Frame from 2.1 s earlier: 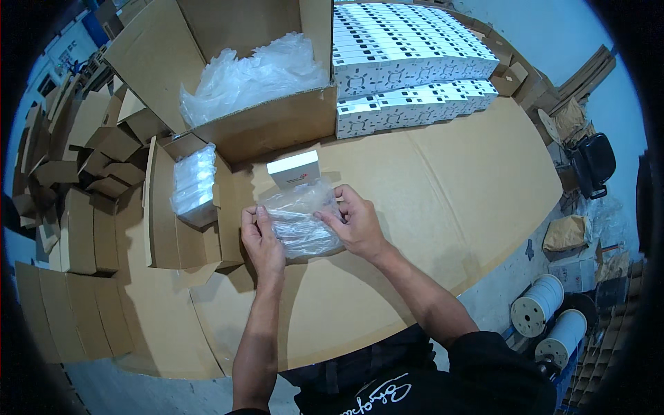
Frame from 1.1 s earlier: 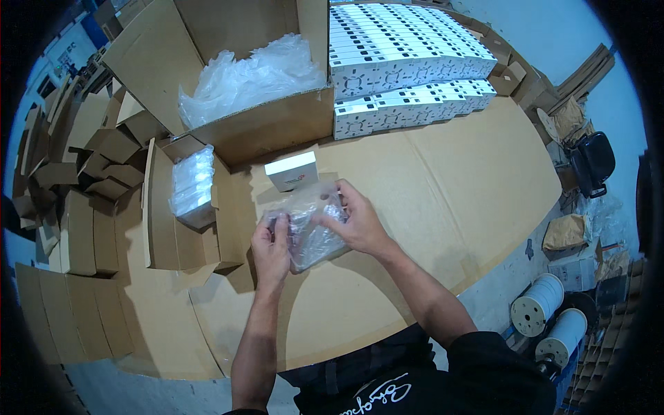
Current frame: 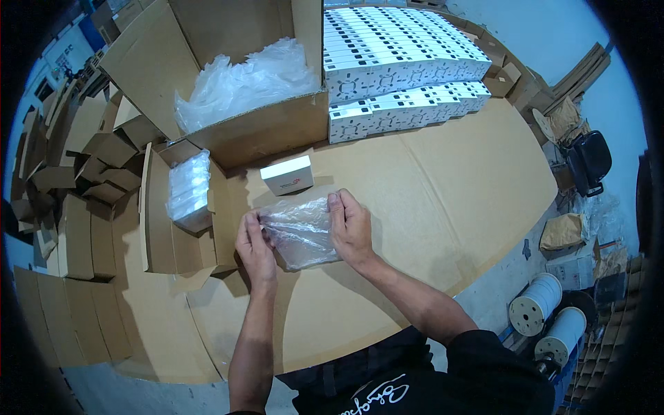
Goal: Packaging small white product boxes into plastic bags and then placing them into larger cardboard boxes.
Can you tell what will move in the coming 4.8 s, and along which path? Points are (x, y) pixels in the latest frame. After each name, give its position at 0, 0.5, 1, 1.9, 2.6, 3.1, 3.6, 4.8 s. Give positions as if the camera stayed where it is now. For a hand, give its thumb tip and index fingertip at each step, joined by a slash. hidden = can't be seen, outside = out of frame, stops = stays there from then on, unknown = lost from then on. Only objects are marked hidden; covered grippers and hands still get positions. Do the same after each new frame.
clear plastic bag: (301, 230) (309, 226) (296, 223) (299, 215) (289, 208) (294, 214) (290, 214) (295, 200)
small white product box: (287, 175) (287, 175) (287, 175) (287, 175) (289, 173) (297, 141) (295, 167) (293, 197)
left hand: (257, 216)/(266, 212) (309, 232)/(294, 215) (300, 226)/(284, 215) (314, 241)/(288, 211) (302, 236)/(281, 213) (304, 243)/(286, 217) (300, 237)/(285, 216) (262, 184)/(276, 178)
right hand: (331, 195)/(333, 209) (338, 179)/(338, 168) (308, 207)/(309, 200) (303, 196)/(286, 188) (309, 176)/(302, 152) (320, 156)/(332, 138) (321, 164)/(329, 148) (308, 166)/(298, 166)

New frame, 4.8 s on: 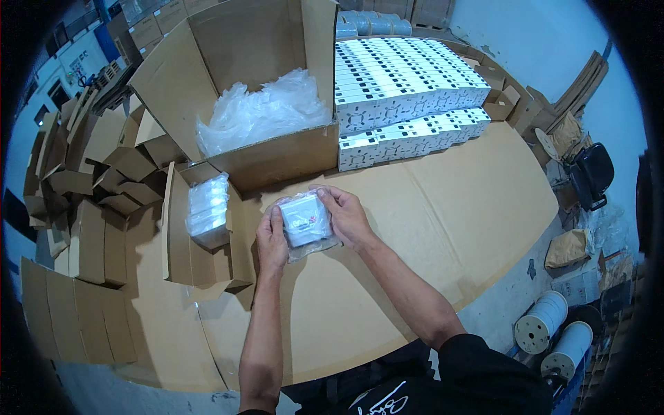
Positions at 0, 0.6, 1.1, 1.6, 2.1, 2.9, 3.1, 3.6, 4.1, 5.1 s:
clear plastic bag: (306, 223) (300, 212) (304, 220) (302, 221) (304, 223) (309, 227) (301, 227) (210, 216) (208, 234) (212, 240)
small white product box: (305, 220) (303, 217) (305, 222) (305, 223) (306, 223) (309, 227) (304, 226) (213, 216) (210, 234) (212, 242)
left hand: (276, 207)/(289, 202) (287, 209)/(285, 194) (288, 213)/(285, 213) (286, 209)/(279, 209) (287, 211)/(273, 200) (307, 230)/(300, 224) (303, 261)/(280, 238) (297, 335)/(286, 319) (295, 334)/(287, 319) (309, 276)/(295, 250)
right hand: (319, 192)/(310, 192) (316, 197)/(307, 188) (316, 205)/(319, 202) (322, 220)/(315, 210) (318, 223)/(313, 209) (327, 225)/(321, 212) (325, 223)/(319, 209) (244, 216)/(239, 200) (233, 229)/(218, 218) (255, 240)/(245, 210)

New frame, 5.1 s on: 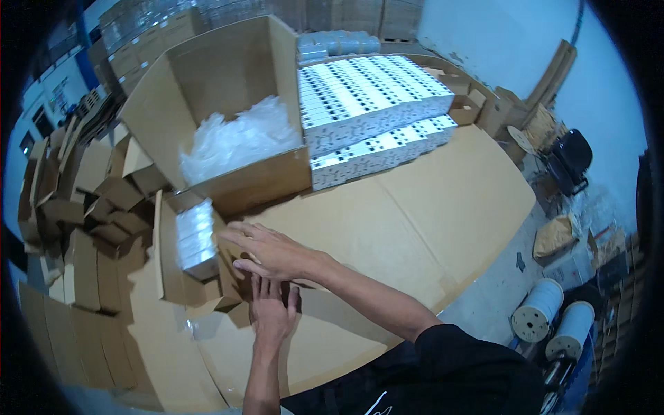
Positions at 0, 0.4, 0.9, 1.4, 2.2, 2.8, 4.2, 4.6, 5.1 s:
small white product box: hidden hidden (448, 104) (435, 107) (388, 162) (282, 223) (286, 232) stops
left hand: (294, 292)/(278, 269) (273, 240)/(270, 228) (271, 239)/(268, 227) (272, 233)/(266, 224) (279, 239)/(271, 226) (267, 237)/(261, 228) (228, 142)/(225, 139) (219, 128)/(209, 125) (208, 98)/(200, 98)
right hand: (239, 260)/(228, 233) (352, 185)/(350, 180) (451, 113)/(449, 97) (441, 113)/(440, 97) (397, 167)/(396, 154) (303, 239)/(295, 223) (332, 242)/(325, 223) stops

